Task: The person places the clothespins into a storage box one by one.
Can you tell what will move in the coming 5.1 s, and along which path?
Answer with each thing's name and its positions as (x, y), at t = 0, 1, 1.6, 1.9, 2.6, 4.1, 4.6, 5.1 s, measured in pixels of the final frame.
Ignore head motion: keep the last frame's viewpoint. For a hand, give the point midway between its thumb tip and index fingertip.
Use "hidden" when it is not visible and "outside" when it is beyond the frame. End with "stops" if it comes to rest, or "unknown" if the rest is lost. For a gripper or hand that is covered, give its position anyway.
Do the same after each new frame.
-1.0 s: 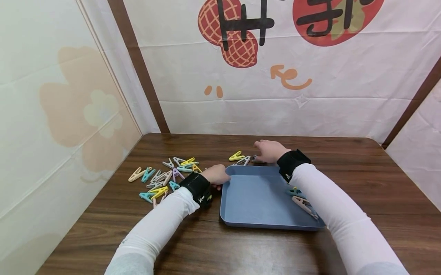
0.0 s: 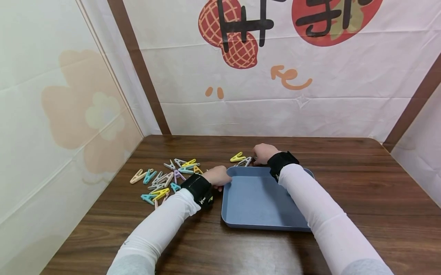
pale gray clothespin: (254, 160) (283, 146) (289, 178) (291, 194) hidden (311, 217) stops
right hand: (245, 161) (270, 152) (277, 185) (279, 200) (290, 218) (257, 177) (273, 166) (296, 175)

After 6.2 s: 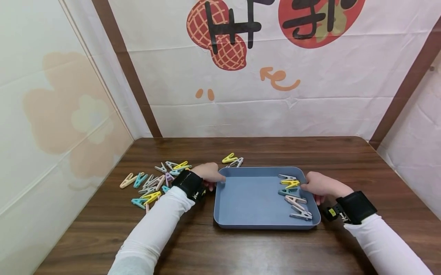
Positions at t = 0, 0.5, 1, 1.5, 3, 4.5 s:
pale gray clothespin: (236, 162) (236, 162) hidden hidden (286, 218) (289, 218)
left hand: (211, 181) (220, 156) (230, 160) (233, 159) (268, 217) (244, 160)

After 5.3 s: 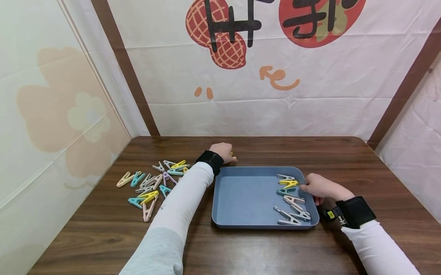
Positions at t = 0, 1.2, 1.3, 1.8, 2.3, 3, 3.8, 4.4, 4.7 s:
light yellow clothespin: (233, 154) (231, 149) (232, 148) (255, 159) (269, 174) (279, 184) (276, 182) stops
left hand: (224, 158) (221, 151) (223, 149) (245, 160) (258, 175) (268, 179) (260, 173) (196, 172) (188, 173)

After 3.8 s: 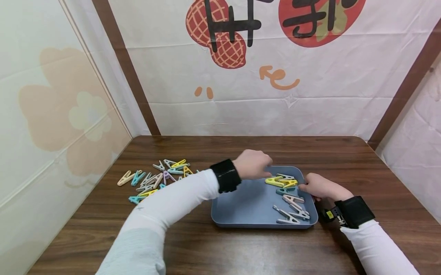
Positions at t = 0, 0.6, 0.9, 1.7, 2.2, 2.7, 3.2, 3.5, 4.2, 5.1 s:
light teal clothespin: (199, 178) (199, 178) (199, 178) (200, 176) (206, 167) (233, 158) (258, 170) (261, 177) (269, 179) (262, 180)
left hand: (259, 172) (196, 171) (188, 172) (187, 174) (195, 168) (220, 161) (241, 173) (244, 175) (252, 178) (223, 158)

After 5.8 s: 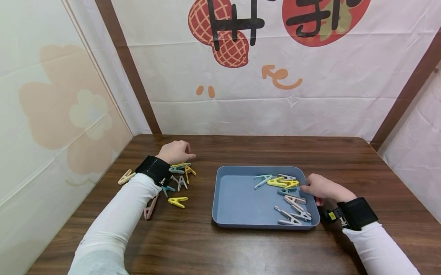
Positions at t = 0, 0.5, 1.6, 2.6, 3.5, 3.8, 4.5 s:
orange-yellow clothespin: (189, 171) (191, 173) (194, 166) (217, 150) (251, 178) (251, 182) (251, 178)
left hand: (183, 157) (184, 171) (186, 172) (206, 156) (234, 178) stops

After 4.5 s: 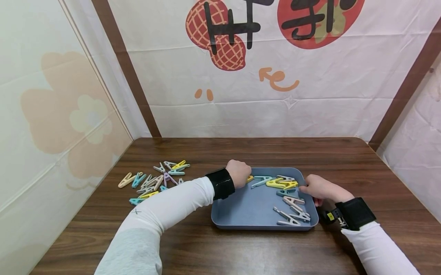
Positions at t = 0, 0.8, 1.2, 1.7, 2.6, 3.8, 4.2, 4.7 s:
bright yellow clothespin: (179, 165) (179, 165) (179, 165) (179, 165) (182, 164) (197, 151) (221, 153) (235, 177)
left hand: (233, 179) (211, 160) (175, 154) (170, 158) (175, 161) (190, 154) (215, 156) (227, 179)

